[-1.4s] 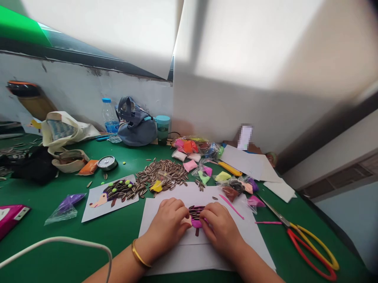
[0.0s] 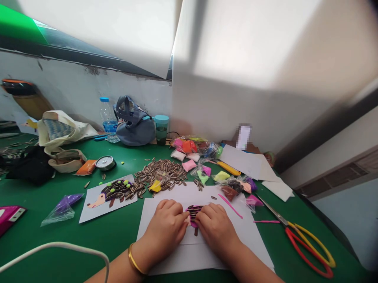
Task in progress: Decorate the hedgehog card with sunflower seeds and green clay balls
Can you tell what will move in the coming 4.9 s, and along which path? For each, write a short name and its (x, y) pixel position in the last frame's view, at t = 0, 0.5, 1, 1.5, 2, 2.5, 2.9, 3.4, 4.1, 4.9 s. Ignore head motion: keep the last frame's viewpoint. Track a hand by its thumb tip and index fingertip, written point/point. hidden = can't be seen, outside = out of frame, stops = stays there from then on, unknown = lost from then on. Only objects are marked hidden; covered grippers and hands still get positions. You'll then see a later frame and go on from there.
striped sunflower seed: (214, 197) (214, 197) (214, 197) hidden hidden hidden hidden (198, 213) (194, 216) (193, 217)
left hand: (186, 221)/(190, 219) (184, 219)/(188, 216) (183, 216)/(190, 208) (185, 217)/(191, 210) (185, 217)/(190, 212) (183, 216)/(189, 210) (187, 243)/(191, 201) (185, 238)/(190, 200) (189, 238)/(189, 225) (190, 238)/(189, 228)
right hand: (199, 217)/(199, 223) (199, 217)/(199, 223) (199, 218)/(198, 222) (201, 211)/(193, 205) (200, 213)/(191, 206) (211, 202)/(203, 195) (216, 198)/(212, 199) (206, 216)/(199, 215) (198, 219)/(197, 222) (197, 218)/(197, 223)

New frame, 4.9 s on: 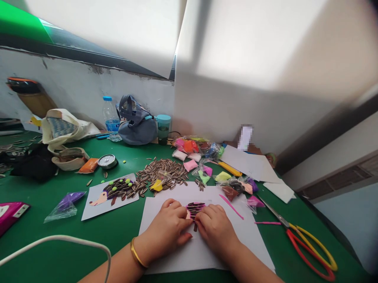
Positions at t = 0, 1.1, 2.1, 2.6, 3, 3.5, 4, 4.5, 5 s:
striped sunflower seed: hidden hidden (203, 201) (201, 215) (199, 212) (198, 212) (199, 212) hidden hidden
left hand: (191, 238)/(190, 228) (181, 207)/(185, 207) (181, 208)/(185, 206) (181, 210)/(185, 207) stops
right hand: (198, 218)/(198, 223) (202, 183)/(204, 185) (210, 201)/(205, 201) (207, 215)/(203, 217) (204, 214)/(201, 216) (204, 214)/(200, 217) (205, 214)/(200, 214) (213, 198)/(209, 200) (211, 192)/(209, 195)

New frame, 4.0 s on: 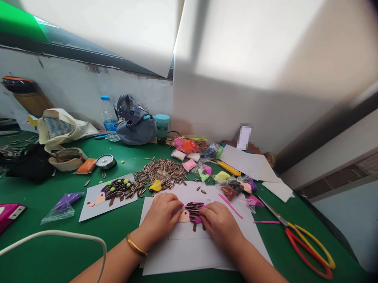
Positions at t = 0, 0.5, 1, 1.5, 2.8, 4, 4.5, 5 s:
striped sunflower seed: (204, 192) (204, 192) (207, 192) (201, 215) (200, 217) (198, 216) (199, 216) hidden
right hand: (204, 214)/(199, 214) (212, 198)/(208, 200) (210, 192)/(208, 195) (210, 218)/(203, 216) (207, 220)/(203, 223) (204, 216)/(200, 219) (206, 219)/(201, 218) (240, 162)/(236, 160)

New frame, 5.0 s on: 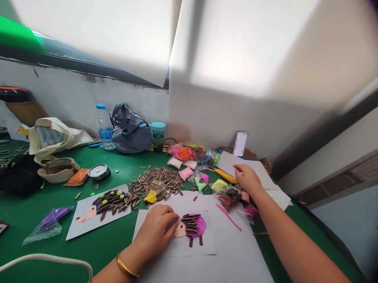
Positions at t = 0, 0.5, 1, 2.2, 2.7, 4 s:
right hand: (238, 170)/(233, 167) (239, 160)/(240, 157) (239, 160)/(242, 157) (239, 160)/(241, 153) (239, 160)/(239, 156) (212, 200)/(214, 205)

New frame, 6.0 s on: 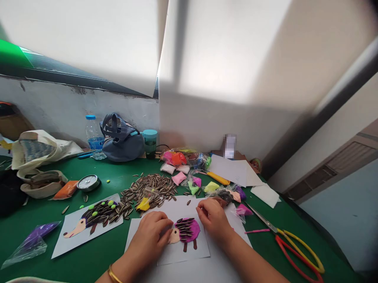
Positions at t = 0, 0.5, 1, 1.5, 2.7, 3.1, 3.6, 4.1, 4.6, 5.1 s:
white card with magenta clay hedgehog: (184, 238) (184, 238) (184, 238) (184, 238) (184, 238) (184, 238) (182, 238) (184, 230) stops
striped sunflower seed: (188, 202) (188, 202) (188, 202) (188, 202) (188, 204) (194, 208) (196, 213) (196, 218) (193, 224) (191, 227)
left hand: (169, 229)/(174, 226) (169, 230)/(174, 228) (170, 231)/(174, 228) (169, 231)/(174, 228) (168, 230)/(174, 230) (168, 230)/(175, 228) (173, 259)/(179, 216) (174, 250)/(178, 214) stops
right hand: (199, 208)/(200, 213) (199, 208)/(200, 213) (199, 208)/(200, 214) (199, 209)/(199, 213) (190, 203)/(188, 204) (199, 209)/(194, 209) (203, 216)/(195, 213) (201, 218)/(197, 221) (200, 224)/(195, 226) (200, 228)/(195, 229)

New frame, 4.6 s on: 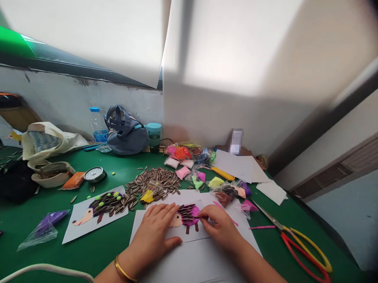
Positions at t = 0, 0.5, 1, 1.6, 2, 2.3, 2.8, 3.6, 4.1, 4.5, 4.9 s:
left hand: (176, 239)/(180, 206) (176, 240)/(180, 206) (177, 240)/(180, 206) (176, 241)/(180, 207) (177, 240)/(180, 207) (175, 241)/(180, 206) (175, 242)/(180, 207) (172, 246)/(179, 207) stops
right hand: (204, 218)/(198, 219) (204, 221)/(198, 222) (202, 224)/(197, 226) (197, 222)/(192, 225) (195, 221)/(192, 225) (197, 222)/(193, 224) (236, 162)/(237, 150) (235, 155)/(239, 146) (239, 156)/(245, 147) (238, 157)/(243, 149) (238, 151)/(245, 143)

